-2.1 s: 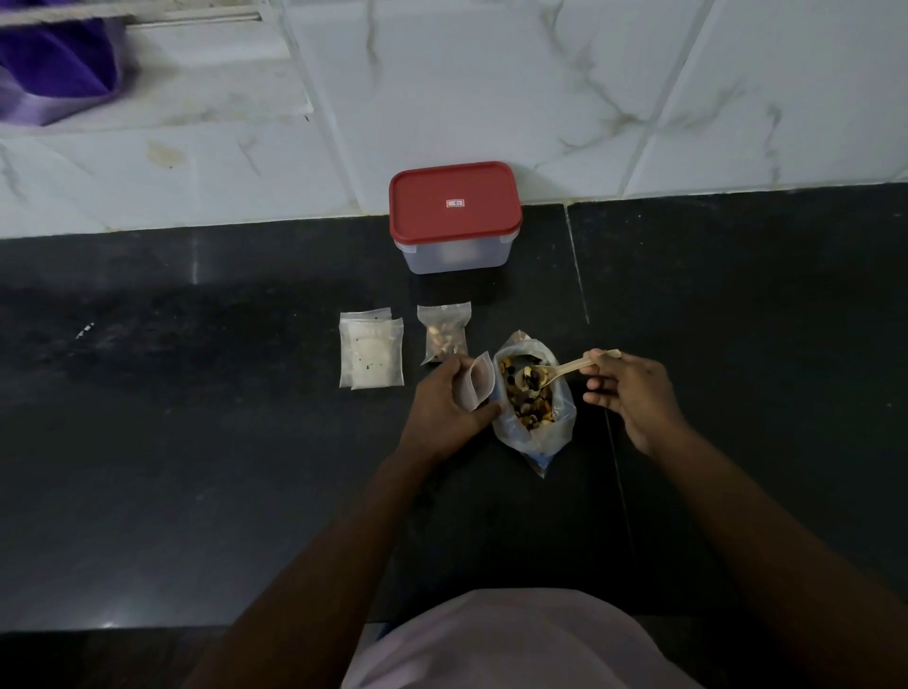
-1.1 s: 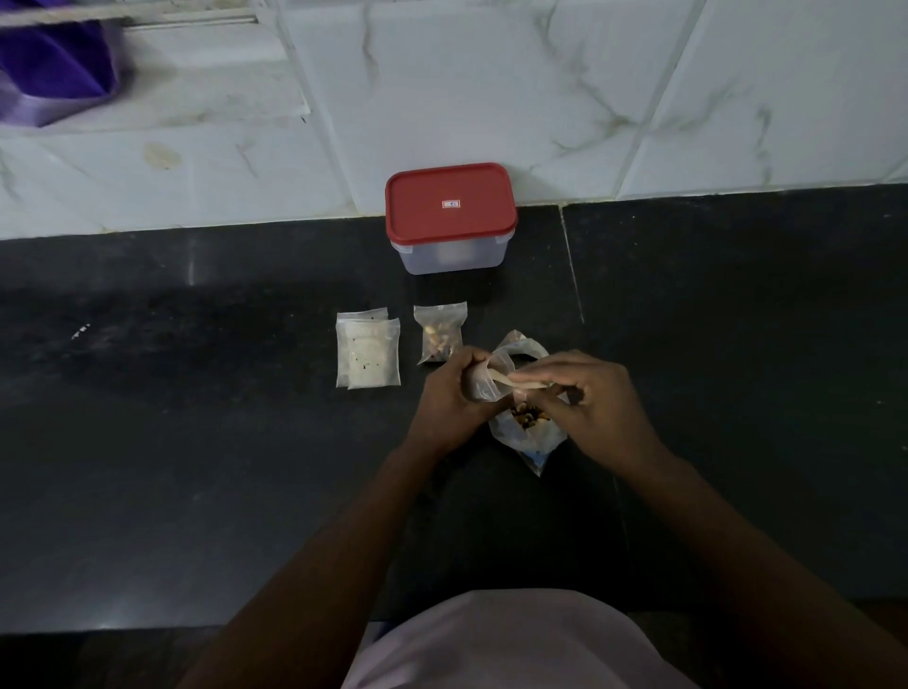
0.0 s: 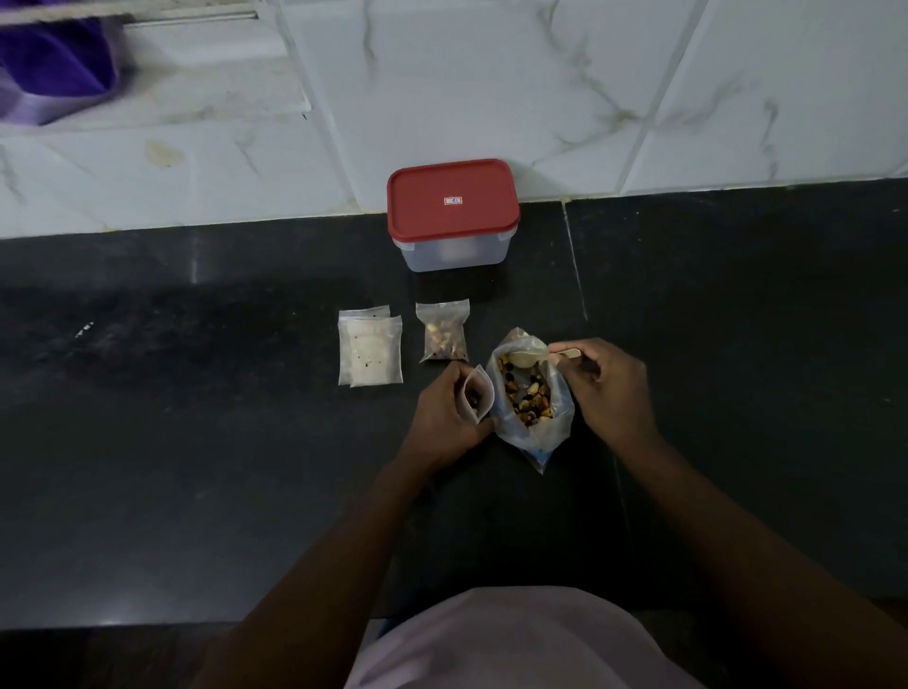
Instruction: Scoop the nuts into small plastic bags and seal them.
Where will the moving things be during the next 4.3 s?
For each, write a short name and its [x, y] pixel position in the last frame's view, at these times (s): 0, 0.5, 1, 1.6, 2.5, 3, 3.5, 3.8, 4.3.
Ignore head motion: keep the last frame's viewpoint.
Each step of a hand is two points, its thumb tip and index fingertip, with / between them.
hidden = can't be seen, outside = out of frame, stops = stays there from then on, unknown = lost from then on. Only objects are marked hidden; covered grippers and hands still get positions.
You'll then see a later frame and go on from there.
small wooden spoon: [546, 357] [550, 370] [545, 388] [556, 382] [521, 371] [517, 388] [579, 352] [551, 380] [542, 377]
small clear zip bag: [477, 395] [478, 404] [484, 409] [481, 403] [489, 383] [484, 383] [476, 378] [484, 365] [484, 362]
left hand: [496, 423]/[484, 384] [494, 426]/[484, 390] [496, 428]/[484, 400] [496, 421]/[485, 394] [519, 404]/[498, 374] [514, 402]/[499, 372] [506, 392]/[484, 368] [511, 382]/[482, 356] [522, 366]/[495, 360]
right hand: [557, 358]/[554, 344] [568, 364]/[560, 355] [561, 377]/[552, 377] [582, 379]/[574, 377] [532, 380]/[529, 362] [532, 401]/[528, 382] [599, 350]/[593, 334] [552, 385]/[555, 375] [542, 383]/[549, 378]

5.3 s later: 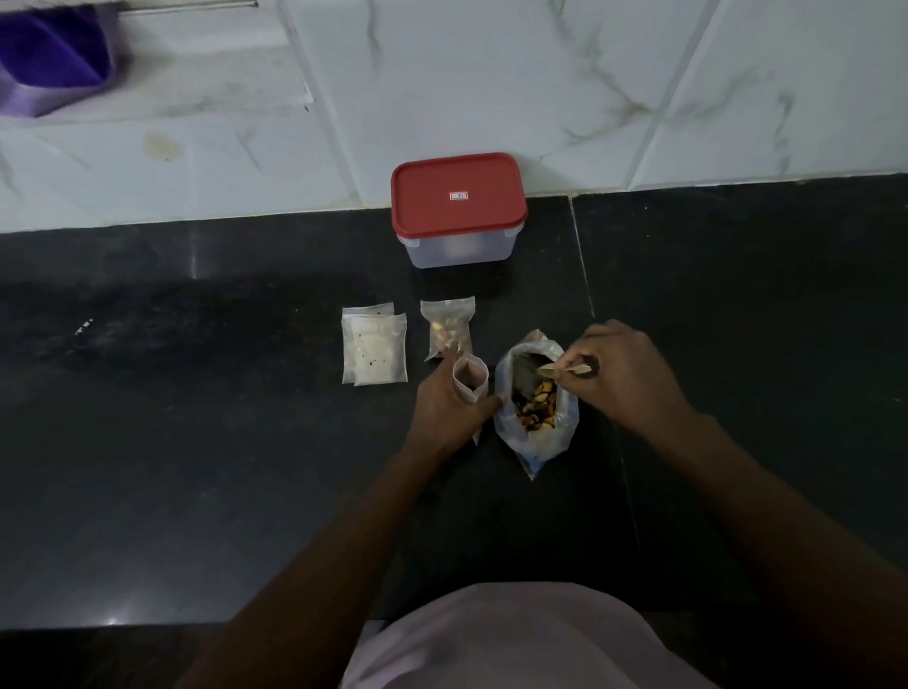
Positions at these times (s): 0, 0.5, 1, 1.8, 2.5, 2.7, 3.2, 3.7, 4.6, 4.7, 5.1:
small wooden spoon: [562, 369] [562, 370] [561, 371] [560, 385] [561, 387] [564, 384] [572, 364] [522, 379] [567, 368] [556, 372] [561, 380]
small clear zip bag: [471, 381] [476, 393] [479, 403] [481, 405] [490, 406] [489, 404] [478, 387] [484, 386] [481, 401] [483, 407] [494, 415]
left hand: [499, 398]/[482, 370] [506, 418]/[491, 384] [507, 437]/[495, 390] [507, 440]/[494, 389] [509, 439]/[500, 391] [512, 437]/[500, 389] [505, 415]/[487, 367] [505, 415]/[491, 373] [510, 432]/[492, 393] [512, 440]/[495, 398] [519, 445]/[503, 401]
right hand: [559, 377]/[558, 367] [561, 369]/[555, 356] [557, 363]/[562, 361] [565, 370]/[565, 385] [565, 376]/[562, 382] [571, 373]/[566, 379] [588, 353]/[578, 359] [527, 393]/[519, 374] [564, 351]/[568, 359] [549, 361]/[553, 359] [553, 363]/[566, 382]

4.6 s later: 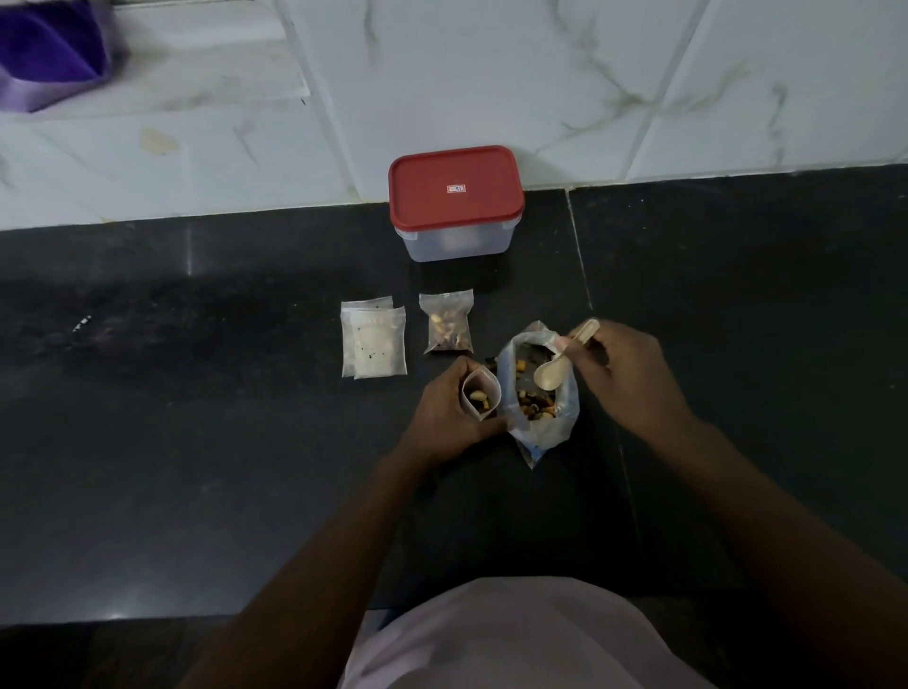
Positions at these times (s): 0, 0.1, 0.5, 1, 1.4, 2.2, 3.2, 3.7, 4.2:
small wooden spoon: [566, 357] [556, 361] [561, 370] [564, 373] [566, 370] [544, 348] [558, 373] [526, 348] [526, 348]
small clear zip bag: [481, 392] [483, 398] [494, 406] [495, 407] [495, 408] [484, 384] [468, 370] [471, 367] [479, 371]
left hand: [510, 422]/[491, 384] [512, 430]/[494, 389] [519, 434]/[502, 391] [519, 433]/[504, 393] [521, 432]/[505, 395] [513, 404]/[498, 370] [510, 398]/[471, 352] [497, 393]/[475, 356] [491, 387]/[475, 352]
right hand: [563, 341]/[567, 349] [548, 350]/[552, 350] [552, 353]/[565, 372] [563, 353]/[565, 375] [565, 350]/[566, 372] [559, 325]/[551, 343] [563, 354]/[570, 361] [495, 376]/[500, 372] [511, 371]/[504, 367]

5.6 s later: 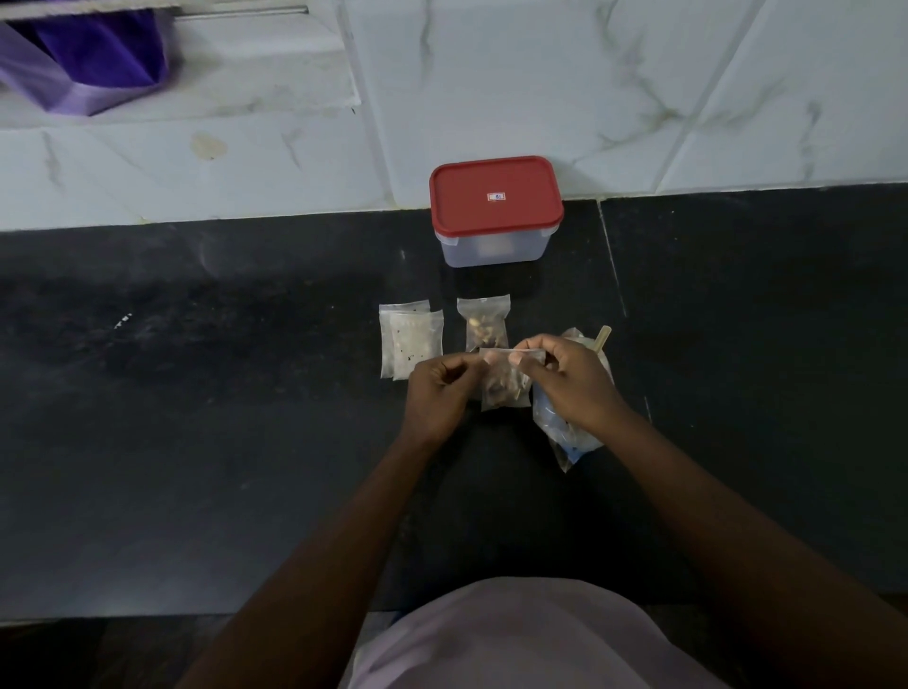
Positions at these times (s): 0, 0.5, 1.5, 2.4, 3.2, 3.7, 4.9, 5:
small clear zip bag: [505, 379] [494, 368] [488, 356] stops
small clear zip bag: [417, 342] [417, 342] [417, 342] [417, 342] [418, 338] [415, 336] [548, 371] [550, 373]
left hand: [484, 362]/[497, 364] [470, 345]/[479, 358] [458, 337]/[467, 337] [472, 344]/[469, 329] [450, 358]/[386, 328] [443, 367]/[384, 322] [583, 396]/[557, 332] [590, 400]/[560, 330]
right hand: [515, 355]/[513, 354] [512, 349]/[514, 345] [511, 338]/[513, 314] [568, 328]/[561, 317] [494, 354]/[490, 349] [498, 350]/[493, 342] [575, 364]/[582, 345] [576, 366]/[582, 346]

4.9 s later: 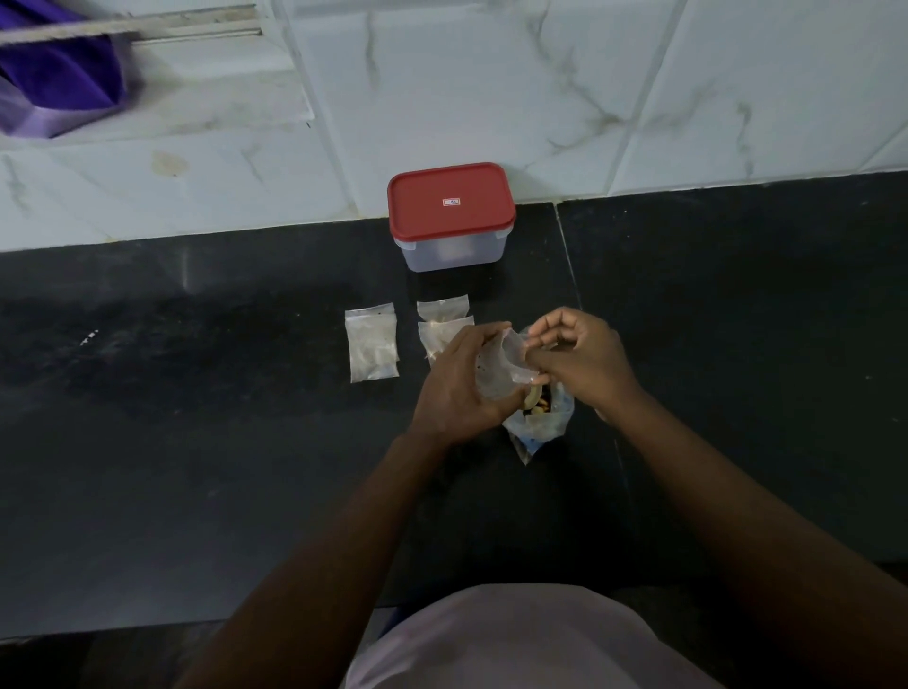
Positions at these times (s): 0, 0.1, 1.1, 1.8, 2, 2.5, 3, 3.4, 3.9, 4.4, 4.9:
small wooden spoon: [536, 389] [538, 386] [552, 358] [547, 378] [547, 373] [548, 380] [553, 367] [544, 380] [552, 382] [570, 346] [567, 361]
small clear zip bag: [504, 365] [506, 367] [495, 393] [492, 411] stops
left hand: [532, 386]/[506, 326] [539, 390]/[510, 324] [503, 397]/[501, 370] [502, 403]/[500, 386] [503, 402]/[498, 384] [502, 419]/[499, 385] stops
right hand: [525, 356]/[531, 338] [527, 359]/[531, 339] [552, 333]/[555, 333] [547, 371]/[541, 360] [552, 364]/[548, 355] [550, 366]/[543, 359] [562, 352]/[558, 345] [546, 372]/[539, 365] [557, 375]/[551, 367] [583, 342]/[582, 332] [580, 368]/[582, 359]

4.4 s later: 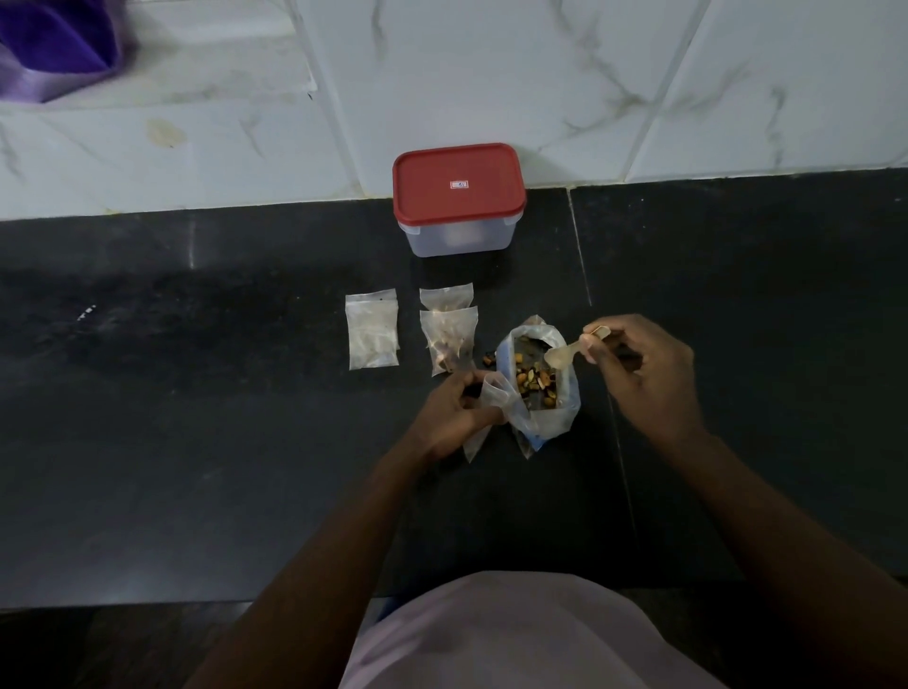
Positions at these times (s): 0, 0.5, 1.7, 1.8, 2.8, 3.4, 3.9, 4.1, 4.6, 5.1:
small wooden spoon: [576, 347] [571, 361] [574, 370] [576, 366] [545, 361] [564, 348] [561, 336] [554, 350] [559, 354] [556, 372]
small clear zip bag: [490, 406] [492, 409] [493, 403] [493, 397] [501, 375] [494, 380] [482, 385] [485, 389] stops
left hand: [504, 414]/[499, 380] [507, 412]/[502, 381] [505, 414]/[504, 377] [508, 406]/[502, 368] [510, 397]/[508, 343] [510, 400]/[500, 353] [493, 414]/[488, 369] [492, 418]/[489, 373] [501, 427]/[490, 378] [502, 406]/[491, 380]
right hand: [590, 340]/[589, 329] [585, 366]/[588, 357] [604, 364]/[599, 363] [608, 359]/[603, 358] [559, 373]/[558, 352] [597, 353]/[595, 339] [578, 337]/[575, 325] [569, 348]/[561, 339] [573, 342]/[563, 336] [570, 362]/[563, 357]

